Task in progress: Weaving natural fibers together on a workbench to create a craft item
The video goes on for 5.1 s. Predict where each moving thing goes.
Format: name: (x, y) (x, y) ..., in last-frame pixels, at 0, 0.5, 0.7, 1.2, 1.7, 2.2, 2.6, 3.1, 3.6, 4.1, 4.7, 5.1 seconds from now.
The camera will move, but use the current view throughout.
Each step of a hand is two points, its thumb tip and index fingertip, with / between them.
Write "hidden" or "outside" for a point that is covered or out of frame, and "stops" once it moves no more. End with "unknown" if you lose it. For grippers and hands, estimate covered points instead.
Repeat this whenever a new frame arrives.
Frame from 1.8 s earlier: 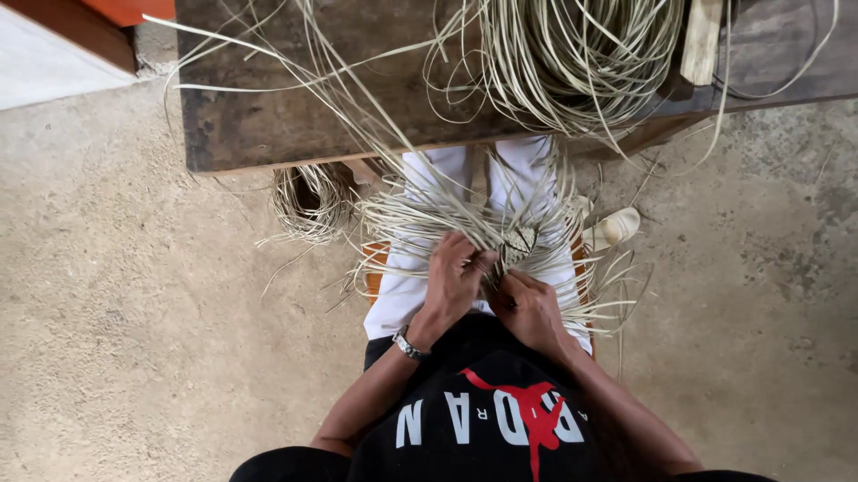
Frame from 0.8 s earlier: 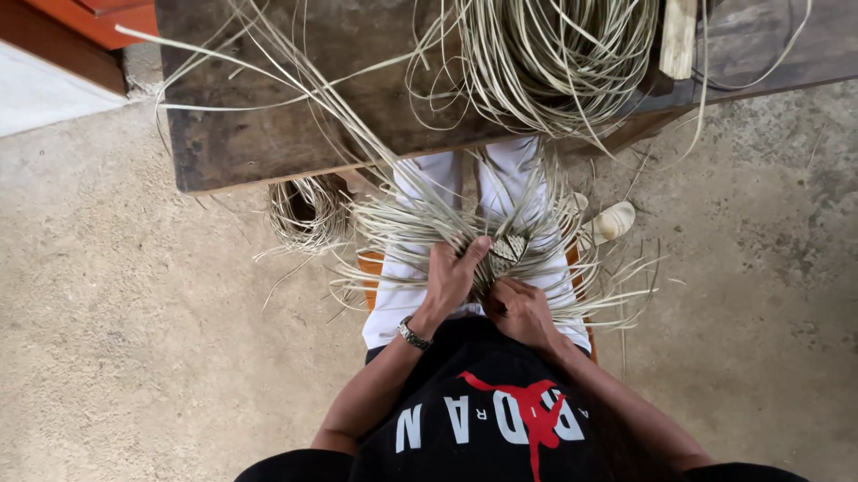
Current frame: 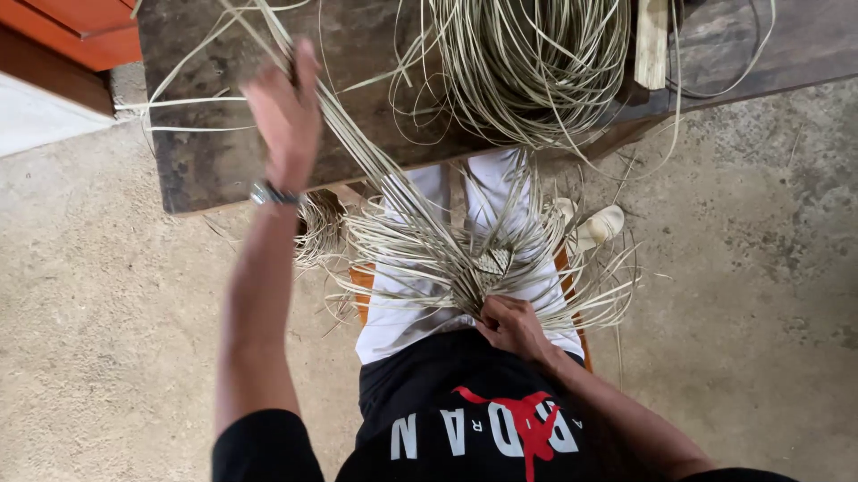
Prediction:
long pale fiber strand: hidden hidden hidden hidden hidden hidden hidden hidden (537, 158) (488, 297) (484, 256) (532, 209)
left hand: (305, 42)/(316, 75) outside (461, 80)/(440, 53) (559, 288)/(567, 276) (469, 191)/(491, 189) (506, 164)/(519, 125) (490, 165)/(515, 129) (492, 163)/(514, 128) (504, 192)/(524, 170) (468, 357)/(470, 364) (350, 381)/(354, 383) (331, 375)/(341, 385)
right hand: (473, 316)/(498, 325) (475, 313)/(498, 325) (474, 312)/(493, 318) (563, 319)/(559, 315) (533, 170)/(537, 159) (550, 91)/(558, 83) (567, 84)/(570, 77) (530, 118)/(534, 100) (544, 167)/(547, 176) (479, 314)/(472, 313) (656, 109)/(650, 123) outside

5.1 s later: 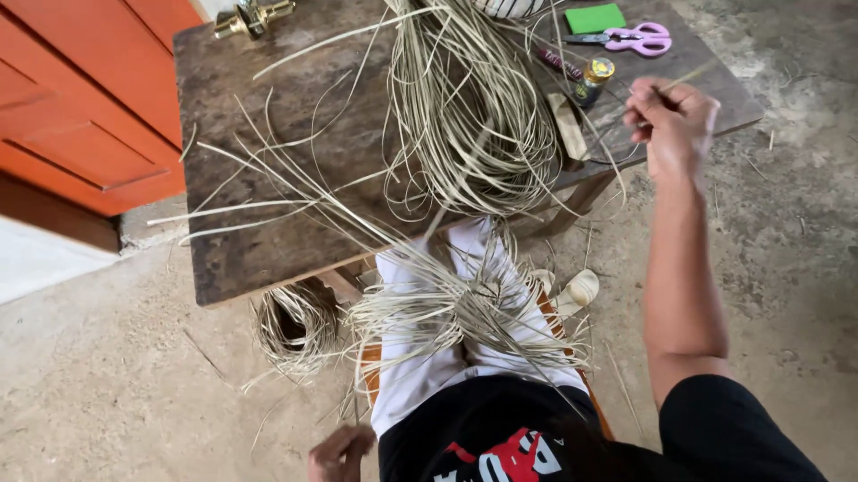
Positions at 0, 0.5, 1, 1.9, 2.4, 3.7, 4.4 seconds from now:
long pale fiber strand: (516, 241) (445, 301) (445, 314) (563, 238) (587, 215) (482, 242) (397, 334)
left hand: (365, 431)/(376, 439) (463, 357)/(470, 347) (454, 361)/(462, 350) (426, 417)/(437, 429) (453, 434)/(453, 437) (441, 310)/(443, 309) (275, 409)/(277, 420)
right hand: (639, 91)/(637, 85) (491, 304)/(485, 312) (455, 341)/(463, 351) (678, 82)/(679, 82) (720, 70)/(731, 82) (617, 256)/(559, 212) (478, 287)/(484, 291)

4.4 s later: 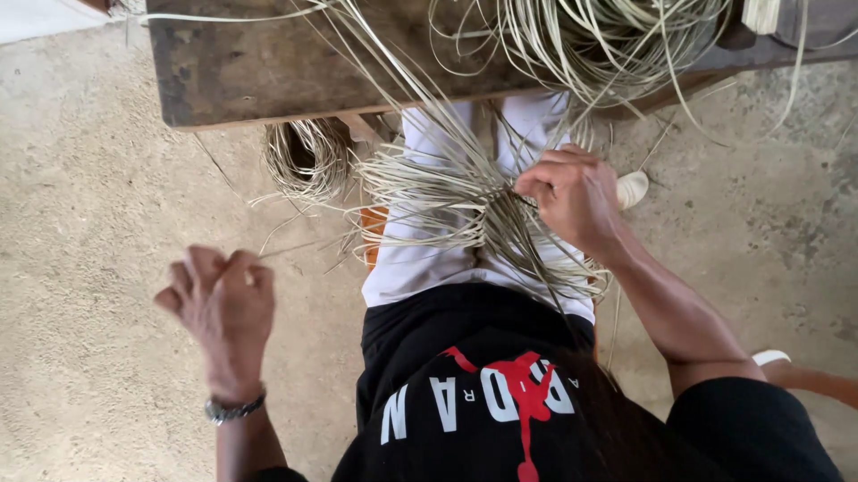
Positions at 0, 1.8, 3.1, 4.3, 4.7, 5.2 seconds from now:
partly woven fiber piece: (504, 214) (519, 227) (521, 234) (520, 240) (515, 242) (523, 237)
long pale fiber strand: (402, 220) (580, 183) hidden (527, 247) (534, 221) (502, 299)
left hand: (250, 267)/(251, 279) (489, 224)/(489, 219) (491, 232)/(493, 235) (495, 239)/(496, 234) (495, 229)/(495, 232) (510, 225)/(505, 237)
right hand: (519, 186)/(525, 193) (812, 172)/(802, 176) unknown

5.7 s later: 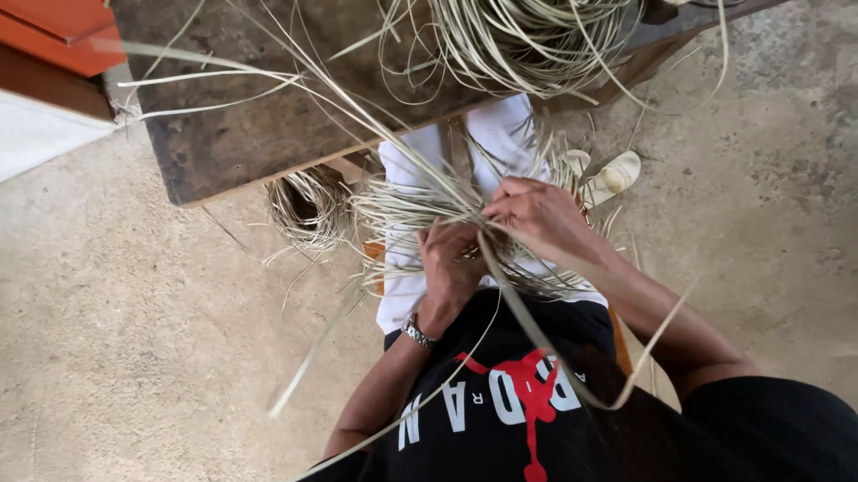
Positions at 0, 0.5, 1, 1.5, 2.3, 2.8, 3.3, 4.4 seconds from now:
partly woven fiber piece: (507, 238) (515, 231) (518, 229) (512, 238) (508, 215) (509, 215) (508, 217) (503, 222)
left hand: (491, 236)/(485, 236) (495, 227)/(500, 234) (495, 226)/(483, 257) (493, 242)/(495, 240) (483, 208)/(481, 213) (495, 220)/(488, 227) (505, 224)/(491, 230) (221, 62)/(244, 80)
right hand: (489, 221)/(491, 219) (524, 252)/(514, 252) (512, 257)/(508, 253) (489, 212)/(497, 211) (511, 252)/(509, 243) (515, 243)/(501, 236) (502, 247)/(488, 263) (576, 294)/(572, 294)

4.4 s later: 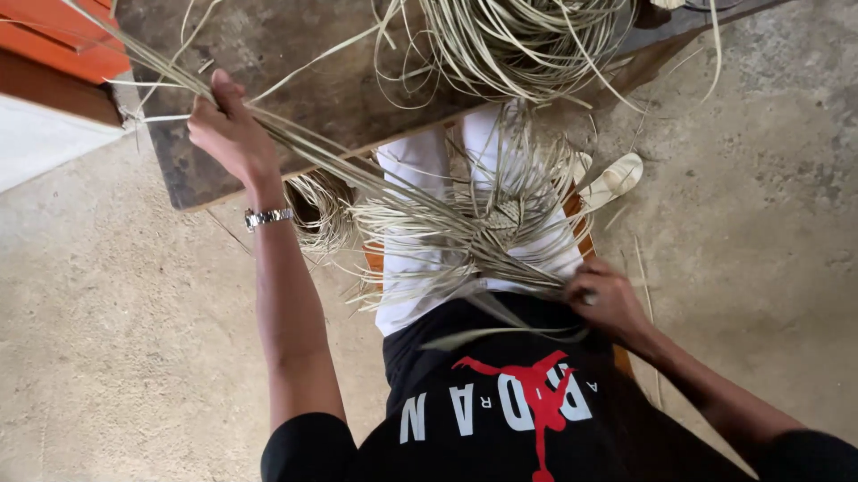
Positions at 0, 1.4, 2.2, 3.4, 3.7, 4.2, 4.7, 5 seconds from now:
partly woven fiber piece: (496, 228) (498, 233) (480, 238) (497, 228) (499, 225) (498, 228) (503, 220) (495, 230)
left hand: (218, 73)/(241, 91) (462, 234)/(462, 236) (425, 236)/(427, 229) (403, 176)/(406, 177) (256, 82)/(251, 93) outside outside/(11, 20) (481, 203)/(485, 208)
right hand: (571, 299)/(567, 299) (495, 270)/(493, 267) (463, 273)/(479, 276) (479, 267)/(492, 269) (481, 265)/(495, 270) (484, 273)/(499, 272) (490, 273)/(506, 242) (570, 169)/(569, 169)

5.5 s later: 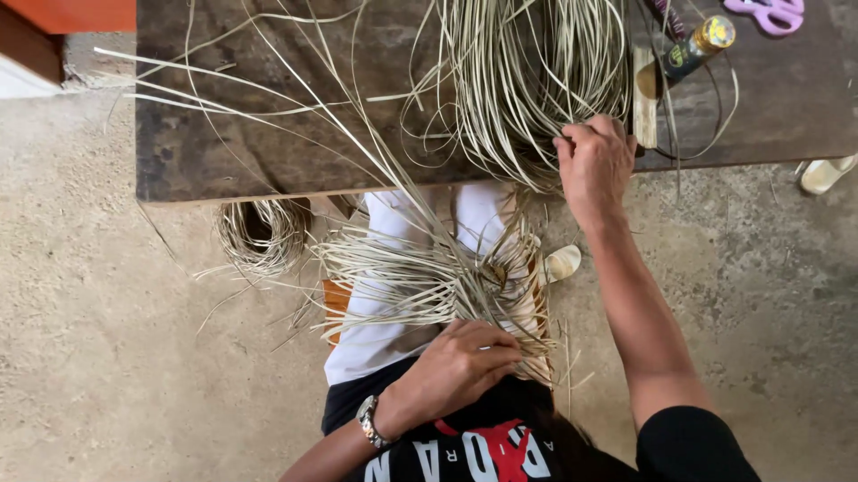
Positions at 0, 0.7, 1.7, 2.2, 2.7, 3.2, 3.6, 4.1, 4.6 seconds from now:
long pale fiber strand: hidden (584, 169) (448, 369) (538, 271) (542, 254) (551, 271) (459, 351) (392, 329) (311, 347)
left hand: (516, 368)/(521, 358) (495, 336)/(501, 323) (436, 398)/(435, 405) unknown
right hand: (558, 143)/(566, 130) (581, 187)/(581, 192) (452, 356)/(446, 355) (743, 123)/(729, 112) (772, 126)/(761, 131) (599, 216)/(676, 200) (481, 343)/(470, 354) (491, 302)/(493, 314) (513, 285)/(497, 282)

